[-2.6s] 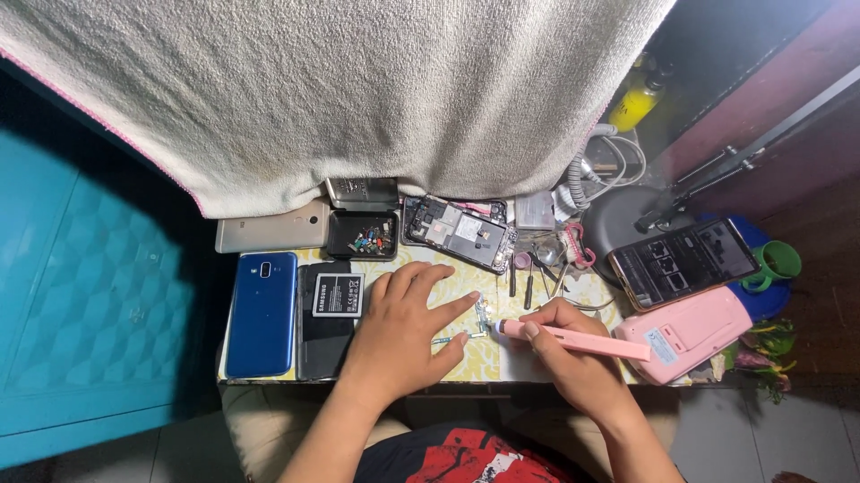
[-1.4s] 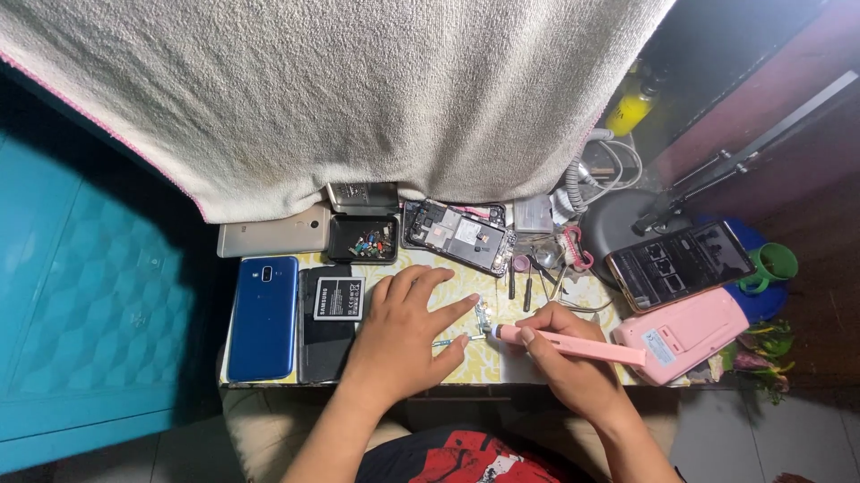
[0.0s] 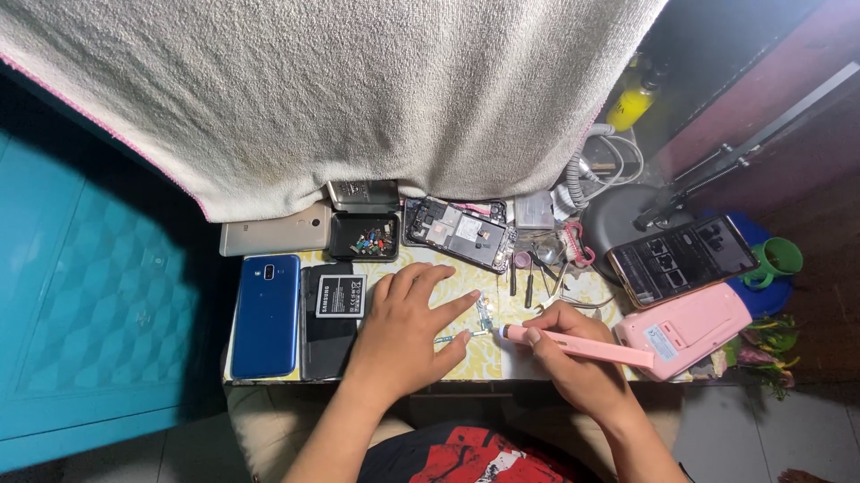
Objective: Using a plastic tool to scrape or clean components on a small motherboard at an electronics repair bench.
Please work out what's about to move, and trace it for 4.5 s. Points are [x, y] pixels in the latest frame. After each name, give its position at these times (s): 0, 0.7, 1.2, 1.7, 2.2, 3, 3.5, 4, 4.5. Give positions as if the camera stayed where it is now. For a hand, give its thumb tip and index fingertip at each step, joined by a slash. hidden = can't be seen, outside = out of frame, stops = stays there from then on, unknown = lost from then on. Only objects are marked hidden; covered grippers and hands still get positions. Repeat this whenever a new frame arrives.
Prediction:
pink pen-shaped tool: [578, 345] [577, 345] [572, 343] [569, 341] [570, 341] [584, 349] [544, 403] [540, 392] [548, 383]
left hand: [465, 336]/[477, 296] [465, 336]/[477, 298] [466, 335]/[477, 297] [466, 335]/[478, 297] [467, 335]/[478, 297] [467, 335]/[477, 296] [454, 338]/[452, 312] [450, 350]/[448, 317] [444, 352]/[451, 320]
right hand: [525, 329]/[529, 342] [522, 330]/[526, 341] [519, 325]/[519, 335] [521, 326]/[515, 329] [521, 325]/[517, 331] [537, 330]/[534, 339] [509, 378]/[519, 356] [505, 365]/[513, 348] [513, 361]/[522, 341]

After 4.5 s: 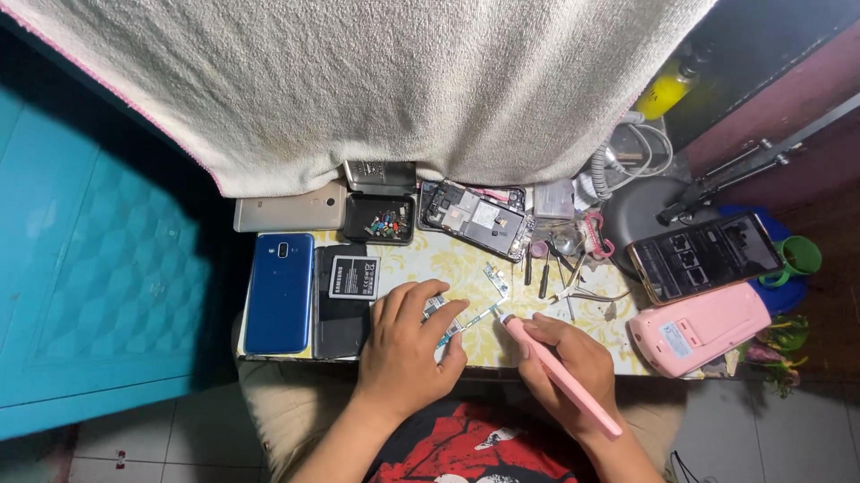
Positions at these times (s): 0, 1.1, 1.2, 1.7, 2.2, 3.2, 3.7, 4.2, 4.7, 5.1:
pink pen-shaped tool: [558, 372] [559, 379] [558, 379] [559, 381] [559, 379] [559, 393] stops
left hand: [455, 337]/[464, 305] [492, 377]/[485, 321] [493, 376]/[486, 321] [494, 374]/[487, 321] [494, 373]/[489, 320] [485, 369]/[472, 331] stops
right hand: [523, 349]/[534, 329] [527, 349]/[537, 334] [525, 347]/[535, 334] [527, 351]/[520, 349] [544, 363]/[534, 356] [546, 385]/[533, 372] [549, 379]/[530, 372] [544, 383]/[529, 375] stops

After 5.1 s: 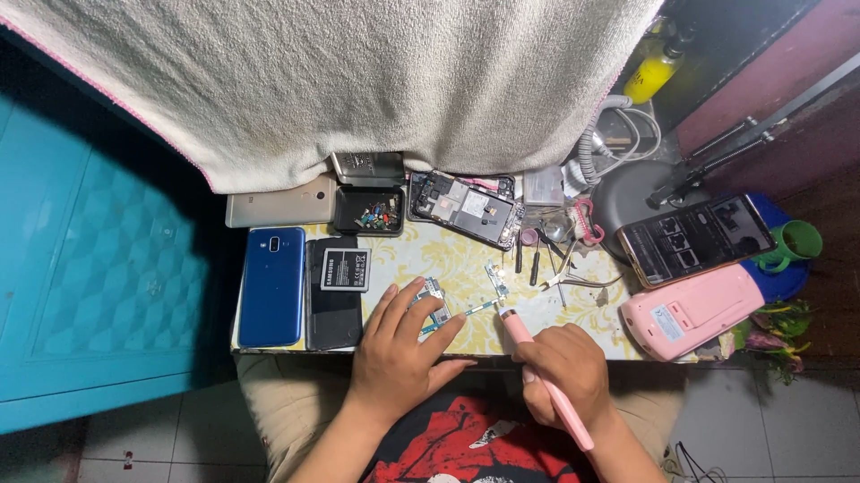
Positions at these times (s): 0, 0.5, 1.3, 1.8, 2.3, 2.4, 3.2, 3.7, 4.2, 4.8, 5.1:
pink pen-shaped tool: [546, 378] [545, 378] [537, 381] [544, 378] [532, 382] [537, 379] [542, 378] [534, 382] [538, 375] [530, 378] [520, 385]
right hand: [531, 366]/[522, 362] [532, 368]/[523, 367] [525, 368]/[517, 366] [529, 377]/[520, 362] [519, 375]/[509, 366] [522, 381]/[512, 361] [527, 375]/[515, 360] [525, 372]/[511, 367] [527, 359]/[514, 360] [516, 369]/[505, 364] [510, 374]/[498, 370]

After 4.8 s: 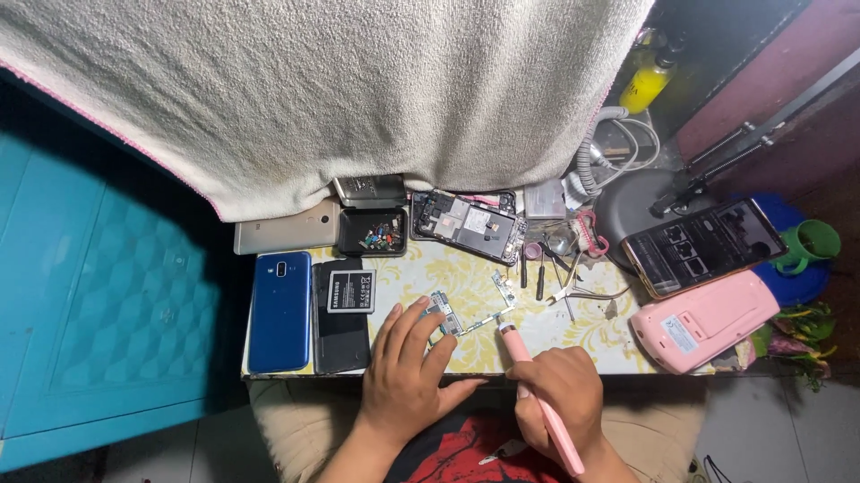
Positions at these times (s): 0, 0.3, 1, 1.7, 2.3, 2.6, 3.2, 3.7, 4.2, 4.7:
pink pen-shaped tool: [540, 397] [530, 404] [547, 396] [563, 379] [561, 378] [553, 389] stops
left hand: [486, 374]/[452, 342] [486, 376]/[450, 339] [463, 378]/[462, 334] stops
right hand: [525, 388]/[514, 383] [519, 393]/[507, 389] [535, 380]/[521, 381] [524, 346]/[528, 336] [522, 344]/[524, 335] [514, 357]/[508, 349] [521, 372]/[518, 370] [525, 373]/[524, 373] [526, 369]/[520, 370] [512, 353]/[522, 335]

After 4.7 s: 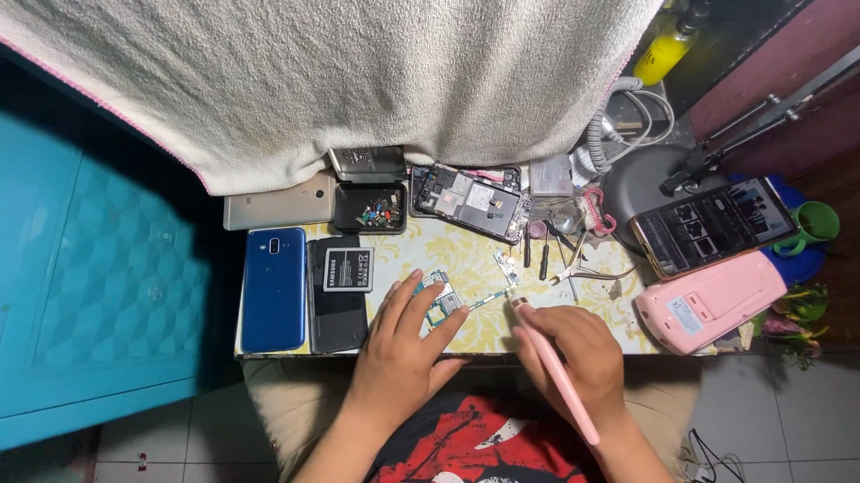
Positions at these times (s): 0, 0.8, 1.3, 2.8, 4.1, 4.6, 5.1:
pink pen-shaped tool: [554, 368] [561, 364] [557, 365] [542, 376] [538, 377] [538, 375] [532, 380]
right hand: [514, 333]/[526, 314] [525, 324]/[537, 318] [523, 322]/[535, 318] [509, 335]/[517, 327] [506, 338]/[513, 326] [504, 337]/[516, 325] [501, 339]/[509, 329]

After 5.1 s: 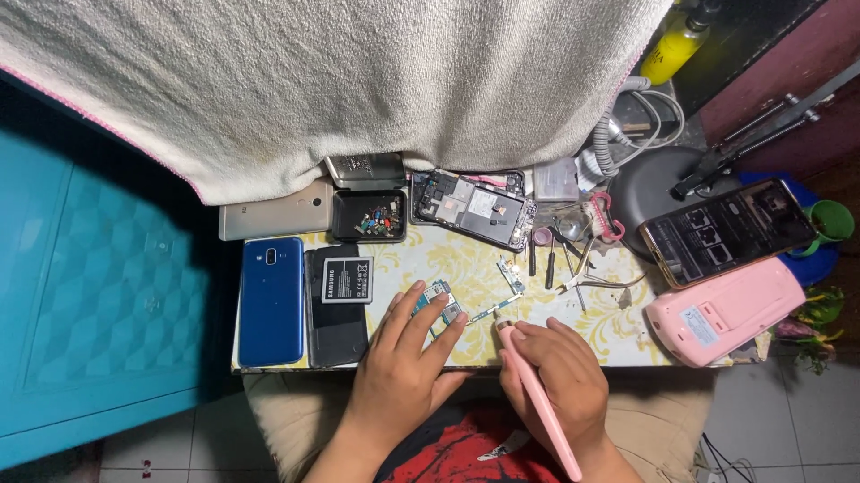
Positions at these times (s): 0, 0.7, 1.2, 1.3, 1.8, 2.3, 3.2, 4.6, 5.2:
pink pen-shaped tool: [537, 397] [529, 404] [530, 404] [528, 407] [517, 412] [517, 413] [523, 406] [518, 410] [526, 411]
left hand: [468, 367]/[464, 319] [467, 369]/[464, 318] [465, 372]/[462, 318] [465, 372]/[462, 317] [463, 371]/[458, 318] [465, 372]/[458, 317] [467, 373]/[458, 316] [462, 374]/[454, 314] [478, 365]/[449, 309]
right hand: [505, 353]/[513, 343] [495, 359]/[501, 351] [496, 361]/[506, 348] [496, 361]/[503, 348] [481, 370]/[489, 355] [481, 373]/[486, 360] [491, 369]/[496, 354] [479, 373]/[487, 358] [489, 376]/[489, 361]

